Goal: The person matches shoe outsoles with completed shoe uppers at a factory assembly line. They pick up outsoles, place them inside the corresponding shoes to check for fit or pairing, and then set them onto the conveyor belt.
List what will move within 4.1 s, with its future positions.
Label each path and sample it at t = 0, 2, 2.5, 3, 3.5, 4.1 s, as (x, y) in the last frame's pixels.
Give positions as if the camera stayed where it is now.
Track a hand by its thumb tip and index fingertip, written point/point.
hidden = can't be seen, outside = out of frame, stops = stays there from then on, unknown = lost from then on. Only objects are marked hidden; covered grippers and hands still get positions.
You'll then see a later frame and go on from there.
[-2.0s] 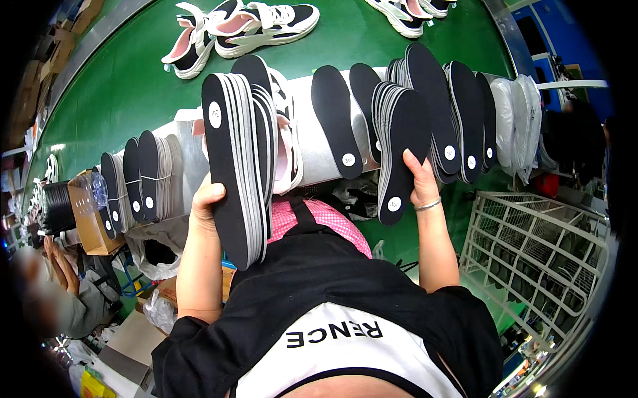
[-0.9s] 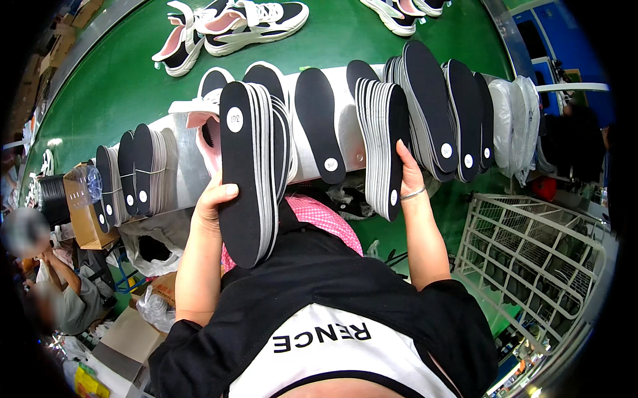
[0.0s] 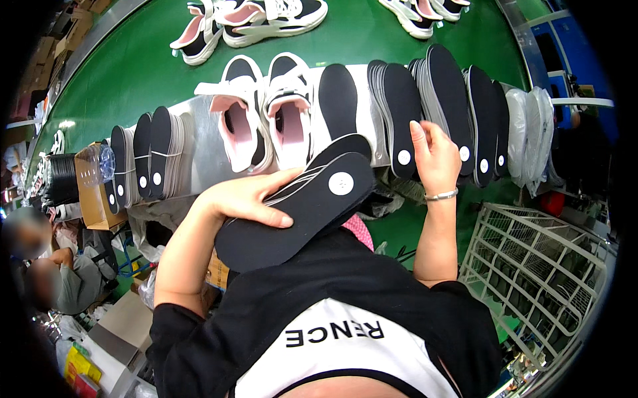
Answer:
thick stack of black insoles: (297, 207) (391, 127) (400, 117) stops
black and white sneaker: (274, 20) (274, 20) (274, 20) (274, 20) (247, 22) (220, 45)
black and white sneaker: (199, 35) (199, 35) (199, 35) (199, 35) (191, 28) (190, 23)
left hand: (288, 228)/(301, 171) (338, 101)/(374, 94) (355, 131)/(356, 125) (208, 79)/(200, 65) (204, 56)/(209, 25) (191, 69)/(193, 54)
right hand: (414, 124)/(422, 128) (414, 115)/(427, 88) (397, 112)/(408, 90) (388, 147)/(401, 124) (294, 177)/(308, 149) (300, 175)/(308, 152)

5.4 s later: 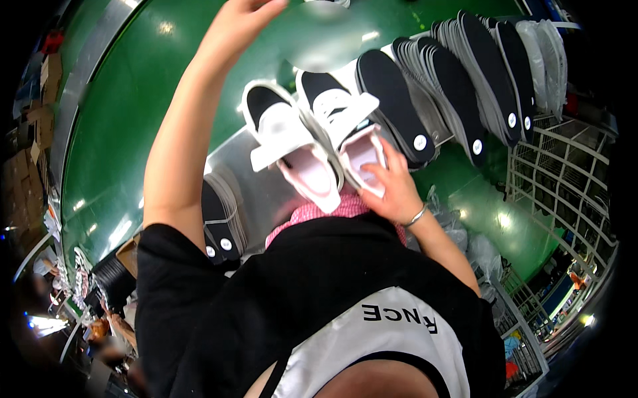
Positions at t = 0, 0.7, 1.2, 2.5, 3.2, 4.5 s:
black and white sneaker: (291, 147) (291, 150) (225, 143) hidden hidden (237, 138)
black and white sneaker: (344, 129) (336, 134) (297, 124) stops
left hand: (286, 2)/outside (261, 154)/(257, 133) (191, 145)/(201, 134) (381, 191)/(366, 186) (379, 191)/(366, 188) (500, 281)/(507, 253)
right hand: (365, 191)/(368, 169) (347, 198)/(356, 168) (398, 235)/(397, 232) (436, 257)/(444, 253) (446, 264)/(448, 257) (519, 272)/(524, 256)

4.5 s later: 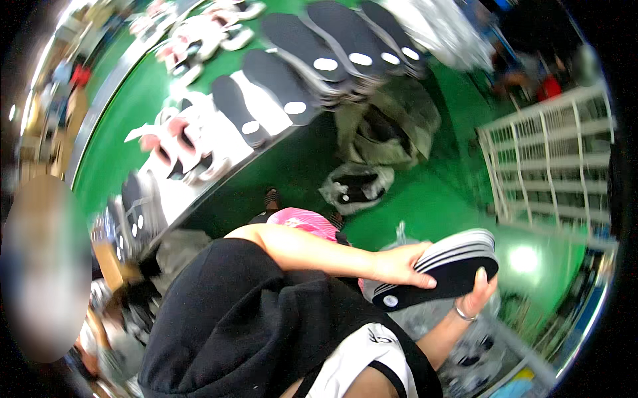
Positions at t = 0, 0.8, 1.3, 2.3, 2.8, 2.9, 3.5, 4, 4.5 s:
stack of black insoles: (437, 271) (197, 114) (165, 118) stops
black and white sneaker: (164, 151) (164, 151) (177, 142) (160, 111) (162, 123) (160, 112) (154, 120) (154, 128) (146, 129)
black and white sneaker: (197, 144) (197, 144) (201, 135) (182, 89) (184, 99) (182, 88) (183, 94) stops
pair of black and white sneakers: (214, 35) (214, 35) (214, 35) (277, 17) (272, 18) (280, 12) stops
black insole: hidden hidden hidden hidden hidden hidden (238, 97) (148, 115) (151, 126)
left hand: (432, 286)/(444, 249) (153, 174)/(153, 167) (189, 154)/(184, 133) (173, 97)/(169, 95) (176, 102)/(169, 99) (174, 99)/(168, 95) (144, 113)/(139, 112) (142, 114)/(148, 116) (144, 113)/(145, 119)
right hand: (478, 274)/(487, 252) (241, 126)/(240, 95) (212, 100)/(211, 84) (249, 16)/(253, 5) (219, 45)/(226, 40) (216, 94)/(219, 81) (247, 122)/(254, 105) (163, 114)/(163, 111) (157, 129)/(160, 123)

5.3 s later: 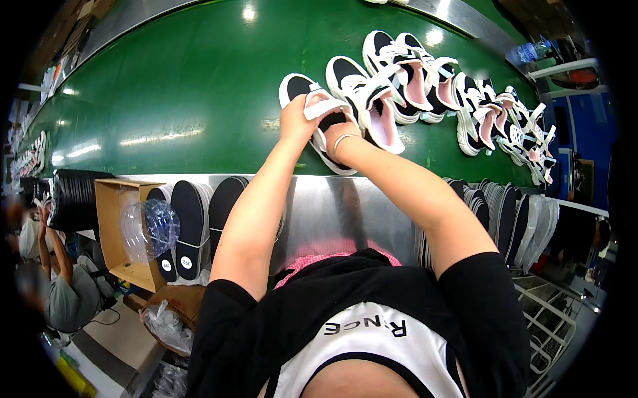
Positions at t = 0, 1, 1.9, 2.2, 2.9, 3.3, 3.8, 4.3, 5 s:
black and white sneaker: (319, 121) (277, 128) (243, 105) stops
black and white sneaker: (367, 104) (367, 104) (367, 104) (367, 104) (320, 101) (318, 103) (335, 122) (329, 121) (327, 121)
clear plastic water bottle: (151, 229) (151, 229) (134, 229) (302, 249) (392, 235) stops
black insole: (332, 121) (294, 147) (246, 111) stops
black insole: hidden hidden hidden hidden (472, 236) (474, 226) (469, 218) (342, 128) (341, 125)
left hand: (324, 98)/(319, 105) (271, 109)/(278, 115) (155, 230)/(143, 222) (298, 246)/(308, 240) (329, 109)/(307, 72) (330, 82)/(321, 72) (332, 94)/(320, 94) (326, 94)/(317, 101) (323, 99)/(313, 104)
right hand: (332, 145)/(332, 139) (284, 111)/(280, 120) (337, 192)/(332, 192) (329, 235)/(326, 228) (455, 234)/(468, 228) (461, 236)/(475, 230) (468, 217)/(471, 219) (353, 150)/(355, 135) (346, 143)/(347, 143)

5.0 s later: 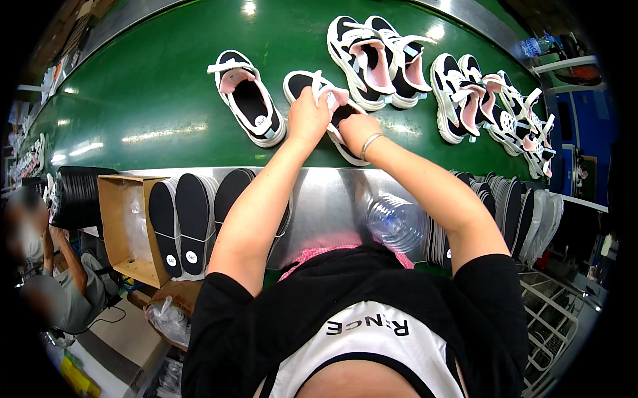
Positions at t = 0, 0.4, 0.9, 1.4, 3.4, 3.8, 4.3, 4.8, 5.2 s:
black and white sneaker: (329, 114) (327, 115) (332, 114) (335, 116) (273, 80) stops
black and white sneaker: (360, 62) (360, 62) (360, 62) (360, 62) (360, 62) (363, 99) (356, 107) (362, 107) (361, 106)
black insole: (343, 117) (341, 116) (347, 122) (355, 138) (275, 82) stops
black insole: hidden hidden hidden hidden (437, 166) (411, 134) (371, 116) (380, 105) (379, 101)
left hand: (325, 93)/(316, 98) (325, 90)/(315, 97) (325, 89)/(316, 95) (337, 92)/(343, 98) (438, 163)/(441, 163) (371, 98)/(351, 76) (370, 87)/(353, 81) (371, 107)/(367, 86) (366, 106)/(360, 85)
right hand: (348, 136)/(349, 136) (349, 139)/(346, 136) (365, 160)/(360, 156) (342, 103)/(339, 114) (442, 203)/(464, 180) (432, 164)/(435, 165) (380, 134)/(383, 124) (379, 126)/(382, 126) (382, 133)/(377, 125)

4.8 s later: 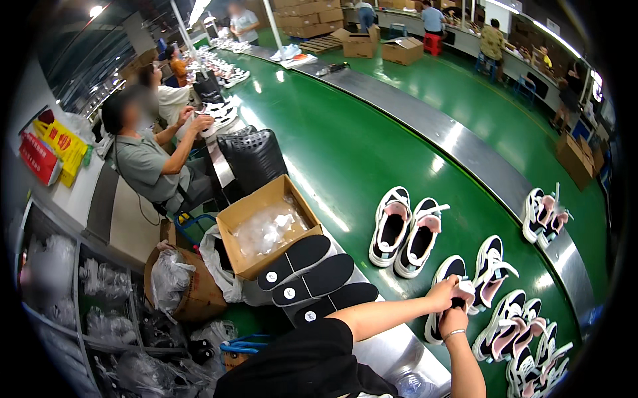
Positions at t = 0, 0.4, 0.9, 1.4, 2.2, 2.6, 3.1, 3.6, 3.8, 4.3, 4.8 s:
black and white sneaker: (447, 297) (446, 296) (443, 296) (443, 291) (434, 273) (448, 272) stops
black and white sneaker: (488, 272) (488, 272) (488, 272) (488, 272) (488, 272) (487, 276) (471, 309) (463, 321) (461, 319) (460, 320) (452, 315)
black insole: (458, 303) (459, 303) (456, 301) (441, 305) (436, 276) (448, 278) stops
black insole: hidden hidden hidden hidden hidden hidden outside (467, 396) (464, 332) (464, 332) (457, 321)
left hand: (451, 299)/(461, 284) (450, 297)/(458, 282) (446, 296)/(454, 281) (448, 290)/(457, 287) (446, 243)/(445, 237) (473, 299)/(484, 284) (464, 319)/(480, 290) (479, 303)/(474, 300) (475, 304)/(468, 304) (470, 301)/(464, 299) unknown
right hand: (445, 316)/(447, 317) (442, 323)/(443, 317) (440, 319)/(441, 304) (426, 334)/(428, 334) (463, 348)/(460, 350) outside outside (473, 388)/(464, 392) (458, 341)/(458, 341) (457, 359)/(460, 355) (446, 337)/(446, 337)

